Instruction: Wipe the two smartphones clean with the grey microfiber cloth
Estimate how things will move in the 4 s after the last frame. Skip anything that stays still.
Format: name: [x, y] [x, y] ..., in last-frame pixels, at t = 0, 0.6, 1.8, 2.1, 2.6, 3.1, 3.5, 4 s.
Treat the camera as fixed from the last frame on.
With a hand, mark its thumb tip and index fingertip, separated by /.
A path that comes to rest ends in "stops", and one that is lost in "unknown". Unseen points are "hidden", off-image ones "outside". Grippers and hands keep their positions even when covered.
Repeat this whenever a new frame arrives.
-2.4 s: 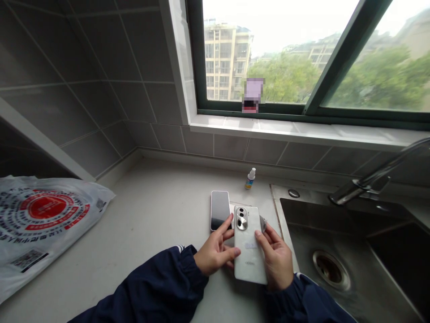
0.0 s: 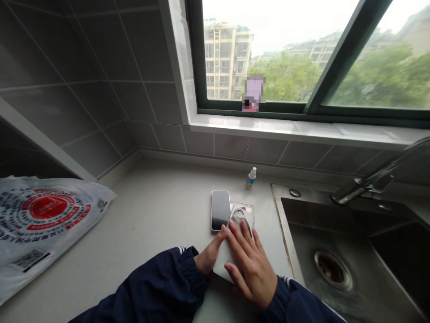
white-backed smartphone with oval camera: [228, 249] [232, 250] [229, 251] [228, 240] [233, 257] [231, 256] [230, 241] [230, 233]
grey microfiber cloth: [239, 218] [242, 218] [239, 219] [231, 227] [244, 215] [242, 216] [228, 230] [222, 240]
left hand: [225, 225]/[248, 227] [229, 228]/[251, 228] [226, 227]/[250, 231] [224, 222]/[246, 233] [229, 232]/[259, 266] [230, 230]/[255, 241] [223, 222]/[245, 234] [215, 216]/[245, 227]
right hand: [229, 262]/[228, 231] [234, 251]/[238, 223] [233, 257]/[231, 228] [229, 268]/[221, 242] [241, 245]/[246, 218] [238, 248]/[241, 221] [225, 277]/[219, 245] [230, 272]/[218, 255]

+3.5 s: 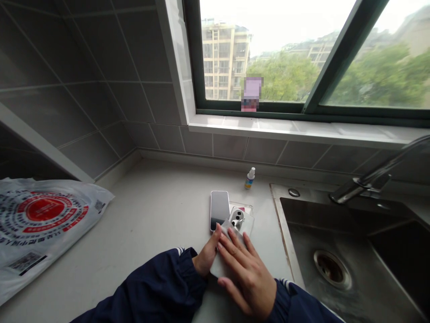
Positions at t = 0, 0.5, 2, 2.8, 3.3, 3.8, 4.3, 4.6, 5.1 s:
white-backed smartphone with oval camera: [229, 242] [229, 233] [227, 231] [229, 257] [231, 252] [229, 260] [232, 257] [232, 255] [233, 259]
grey microfiber cloth: [227, 231] [221, 241] [220, 240] [237, 224] [228, 233] [231, 232] [244, 222] [247, 224] [250, 226]
left hand: [222, 223]/[243, 235] [213, 217]/[243, 227] [211, 218]/[245, 236] [224, 235]/[240, 226] [223, 230]/[243, 227] [227, 239]/[242, 227] [226, 241]/[246, 230] [223, 235]/[248, 232] [226, 241]/[251, 240]
right hand: [223, 278]/[217, 246] [229, 273]/[216, 256] [221, 273]/[215, 245] [235, 249]/[240, 221] [229, 261]/[226, 233] [236, 253]/[234, 227] [249, 241]/[251, 216] [252, 238]/[252, 216] [260, 235]/[254, 220]

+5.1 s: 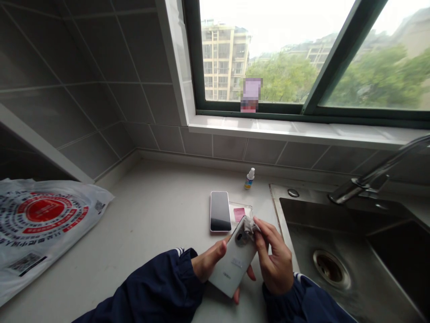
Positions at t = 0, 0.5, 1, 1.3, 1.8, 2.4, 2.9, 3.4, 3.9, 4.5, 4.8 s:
white-backed smartphone with oval camera: [233, 258] [236, 263] [236, 264] [236, 264] [229, 249] [221, 228] [225, 229] [225, 230] [218, 224] [227, 234] [235, 234]
grey microfiber cloth: [250, 226] [250, 227] [251, 227] [252, 227] [241, 220] [230, 244] [233, 244] [231, 248] [230, 256] [239, 266] [242, 272]
left hand: [226, 241]/[250, 240] [230, 248]/[253, 248] [231, 249]/[254, 251] [231, 251]/[253, 251] [221, 231]/[244, 229] [208, 216]/[232, 211] [209, 217]/[237, 220] [209, 219]/[239, 226] [203, 212]/[230, 215] [220, 229]/[239, 227] [232, 241]/[232, 212]
right hand: [259, 235]/[254, 219] [258, 235]/[253, 223] [258, 235]/[252, 224] [259, 236]/[254, 226] [249, 241]/[246, 219] [231, 261]/[222, 248] [232, 266]/[219, 259] [231, 267]/[218, 259] [242, 256]/[228, 249] [240, 250]/[235, 232] [239, 254]/[232, 230]

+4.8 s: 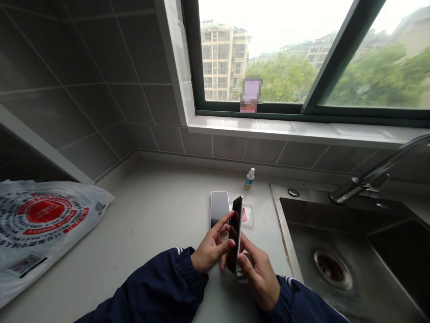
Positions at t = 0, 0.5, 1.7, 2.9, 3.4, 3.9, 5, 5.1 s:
white-backed smartphone with oval camera: [235, 234] [238, 228] [253, 223] [259, 218] stops
grey microfiber cloth: [242, 273] [251, 262] hidden hidden [251, 259] [247, 261] [250, 234] [253, 233]
left hand: [232, 242]/[232, 212] [231, 232]/[225, 208] [219, 220]/[221, 219] [213, 214]/[207, 207] [217, 216]/[208, 205] [219, 219]/[206, 202] [212, 219]/[216, 204] [213, 220]/[220, 207]
right hand: [239, 254]/[231, 231] [248, 233]/[243, 230] [247, 231]/[253, 212] [251, 238]/[244, 231] [251, 248]/[243, 239] [248, 250]/[240, 241] [260, 225]/[260, 213] [263, 224]/[263, 211]

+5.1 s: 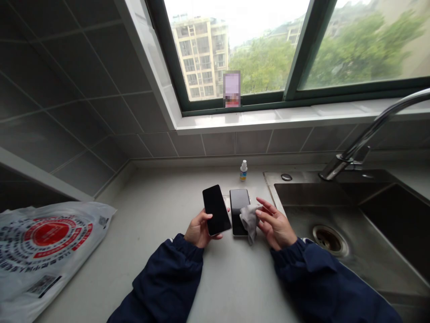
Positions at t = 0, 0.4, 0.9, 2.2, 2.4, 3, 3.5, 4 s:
smartphone with pale pink rim: [216, 210] [227, 224] [219, 215] [230, 227] [232, 232] [231, 229] [230, 228] [227, 225]
left hand: [212, 215]/[218, 202] [211, 209]/[238, 213] [205, 204]/[233, 210] [221, 218]/[244, 228] [224, 222]/[249, 236] [224, 222]/[246, 225] [224, 220]/[247, 226] [222, 218]/[245, 220]
right hand: [257, 211]/[258, 199] [250, 226]/[246, 212] [249, 226]/[244, 213] [246, 229]/[249, 225] [247, 229]/[251, 234] [265, 209]/[252, 214] [253, 218]/[255, 204] [250, 220]/[249, 212]

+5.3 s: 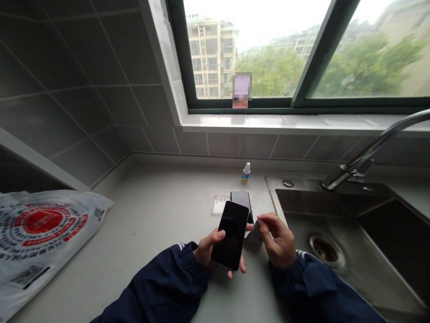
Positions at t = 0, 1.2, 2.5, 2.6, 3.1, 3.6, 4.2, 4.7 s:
smartphone with pale pink rim: [230, 235] [234, 240] [237, 244] [237, 244] [239, 243] [235, 238] [232, 237] [225, 226]
grey microfiber cloth: [253, 229] [255, 233] [259, 233] [259, 232] [260, 235] [258, 234] [256, 222] [256, 227]
left hand: [224, 230]/[250, 229] [234, 245]/[248, 242] [234, 249]/[250, 248] [235, 249]/[251, 247] [237, 251]/[253, 248] [237, 246]/[250, 244] [231, 244]/[247, 242] [225, 233]/[243, 216]
right hand: [259, 223]/[257, 220] [259, 220]/[255, 220] [260, 218]/[258, 218] [260, 218]/[258, 218] [259, 219]/[257, 218] [261, 216]/[264, 217] [251, 226]/[253, 231] [269, 217]/[267, 226]

